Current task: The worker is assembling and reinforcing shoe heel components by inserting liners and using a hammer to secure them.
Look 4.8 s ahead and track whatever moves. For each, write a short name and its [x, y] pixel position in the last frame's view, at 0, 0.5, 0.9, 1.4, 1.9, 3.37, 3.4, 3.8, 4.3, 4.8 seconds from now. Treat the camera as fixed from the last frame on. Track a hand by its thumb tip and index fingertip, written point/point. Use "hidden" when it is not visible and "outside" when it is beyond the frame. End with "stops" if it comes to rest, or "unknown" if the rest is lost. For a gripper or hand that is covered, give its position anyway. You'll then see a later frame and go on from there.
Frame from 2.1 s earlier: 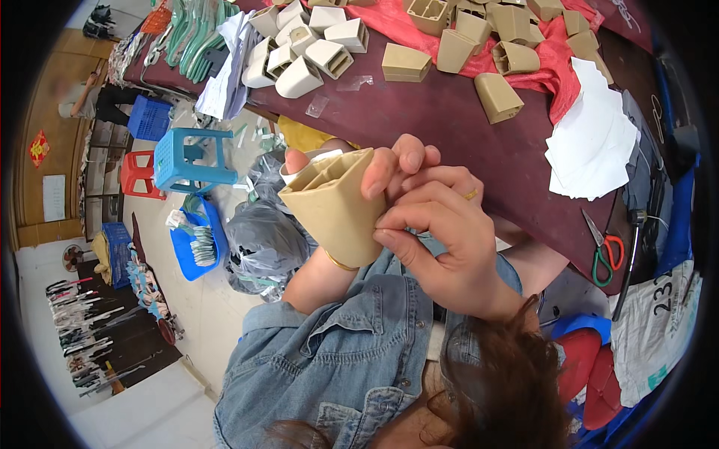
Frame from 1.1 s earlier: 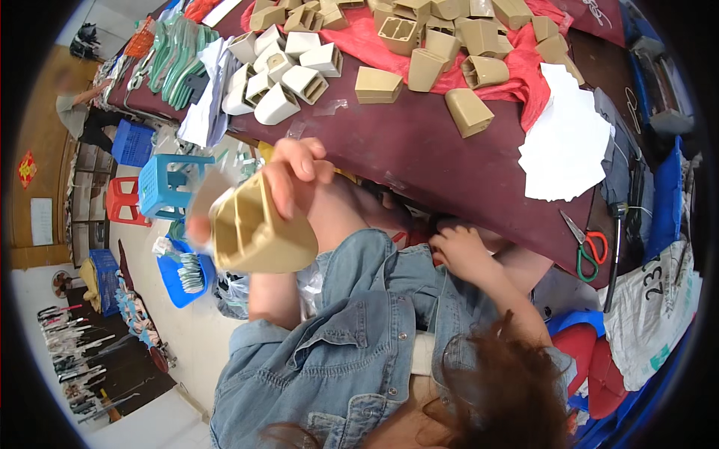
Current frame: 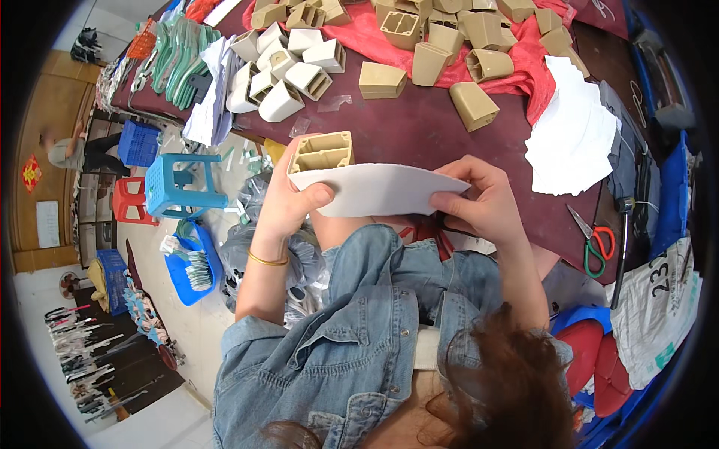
tan plastic shoe heel: [321, 155] [339, 171] [337, 189] [349, 208] [351, 186] [359, 196] [358, 197] [363, 199] [386, 158] [386, 139]
white liner sheet: [382, 189] [398, 177] [385, 183] [386, 215] [384, 195] [394, 205] [394, 206] [390, 216] [390, 159] [386, 132]
left hand: [332, 194]/[327, 137] [338, 208]/[342, 148] [330, 229]/[348, 160] [333, 251]/[366, 167] [319, 208]/[329, 158] [373, 230]/[357, 161] [372, 232]/[359, 162] [362, 239]/[374, 169] [354, 158]/[370, 132] [376, 163]/[365, 146]
right hand: [431, 208]/[442, 199] [472, 121]/[452, 137] [418, 90]/[413, 118] [373, 109]/[382, 144] [402, 105]/[406, 131] [392, 120]/[409, 148] [390, 121]/[405, 149] [383, 128]/[388, 169] [404, 147]/[415, 144] [389, 153]/[400, 148]

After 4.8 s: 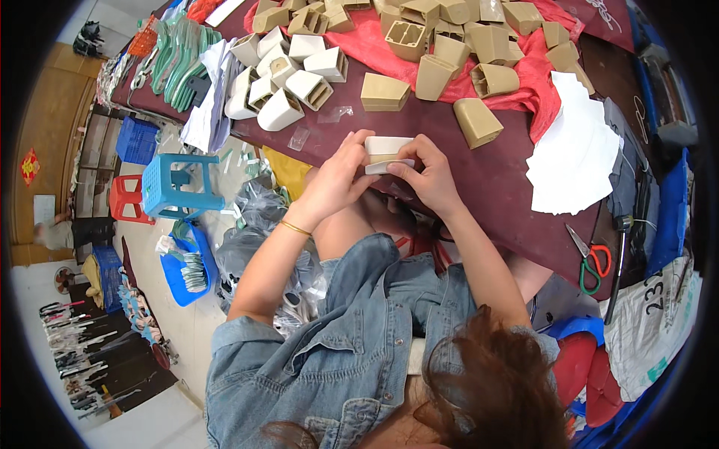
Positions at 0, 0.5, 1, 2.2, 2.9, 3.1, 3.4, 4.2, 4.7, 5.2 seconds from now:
tan plastic shoe heel: [386, 155] [386, 153] [386, 152] [382, 154] [371, 147] stops
white liner sheet: [386, 147] [386, 151] [386, 150] [378, 153] [368, 144] stops
left hand: [375, 178]/[365, 161] [369, 159]/[366, 153] [372, 152]/[359, 157] [367, 154]/[343, 141] [364, 154]/[352, 148] [361, 150]/[355, 145] [361, 152]/[353, 135] [353, 148]/[341, 113] [349, 138]/[336, 115] [380, 151]/[362, 138]
right hand: [389, 169]/[400, 164] [385, 158]/[396, 159] [388, 158]/[399, 160] [379, 175]/[389, 131] [368, 168]/[382, 131] [367, 170]/[379, 129] [369, 171]/[379, 133] stops

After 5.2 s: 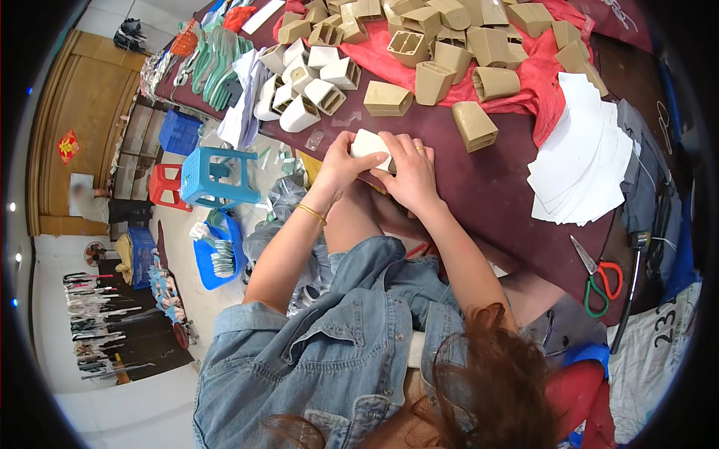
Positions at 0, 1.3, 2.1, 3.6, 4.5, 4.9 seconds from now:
tan plastic shoe heel: [373, 150] [410, 165] [366, 202] [351, 204] [384, 212] [369, 187]
white liner sheet: [371, 149] [406, 161] [361, 175] [350, 229] [382, 216] [365, 213]
left hand: [383, 153]/[368, 141] [375, 164]/[401, 164] [359, 217]/[358, 175] [307, 200]/[360, 174] [378, 192]/[369, 161] [339, 197]/[366, 163]
right hand: [378, 172]/[385, 134] [396, 186]/[422, 150] [368, 215]/[374, 169] [345, 242]/[368, 168] [401, 224]/[379, 183] [368, 203]/[383, 153]

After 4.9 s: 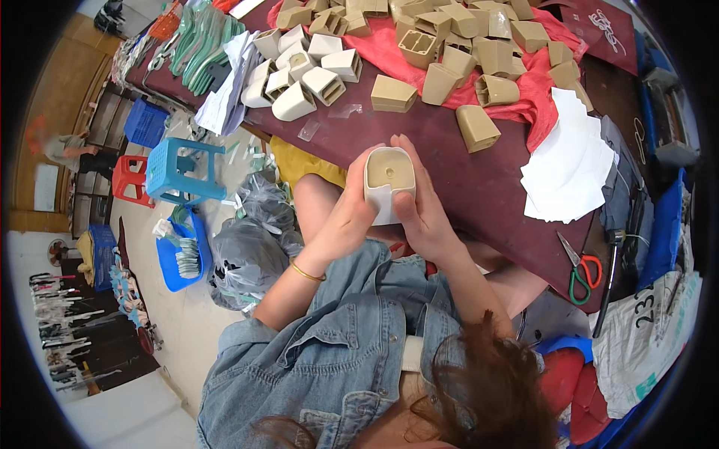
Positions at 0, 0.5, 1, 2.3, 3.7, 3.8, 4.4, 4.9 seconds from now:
tan plastic shoe heel: [390, 180] [388, 189] [394, 237] [431, 167] [433, 165] [432, 168] [421, 154] [416, 154]
white liner sheet: [384, 207] [391, 211] [418, 249] [420, 180] [419, 172] [419, 175] [421, 154] [416, 154]
black-handled hammer: [611, 267] [611, 267] [611, 267] [610, 274] [482, 156] [475, 165] [473, 161] [469, 160]
left hand: [363, 188]/[383, 155] [369, 186]/[390, 166] [382, 199]/[426, 212] [435, 199]/[428, 146] [435, 187]/[419, 151] [434, 186]/[419, 150] [423, 173]/[412, 141] [415, 172]/[404, 138]
right hand: [393, 196]/[402, 146] [394, 189]/[394, 149] [411, 218]/[381, 206] [612, 258]/[616, 264] [485, 170]/[485, 148] [483, 173]/[481, 153] [477, 174]/[477, 148] [470, 171]/[467, 149]

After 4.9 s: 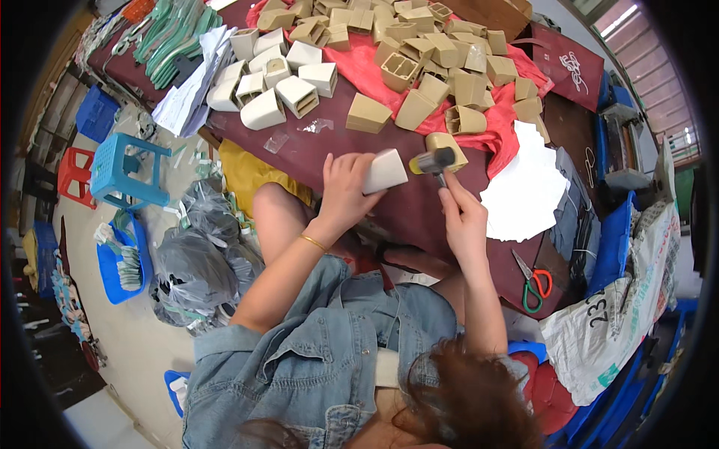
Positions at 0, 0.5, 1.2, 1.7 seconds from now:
tan plastic shoe heel: [383, 172] [390, 184] [390, 188] [381, 176]
white liner sheet: [383, 172] [390, 184] [390, 188] [381, 176]
black-handled hammer: [443, 183] [433, 194] [418, 187] [435, 206]
left hand: [380, 190]/[373, 156] [390, 206]/[364, 161] [393, 207]/[359, 157] [381, 199]/[358, 147]
right hand: [439, 193]/[437, 171] [435, 206]/[439, 179] [416, 195]/[416, 170] [430, 203]/[426, 178]

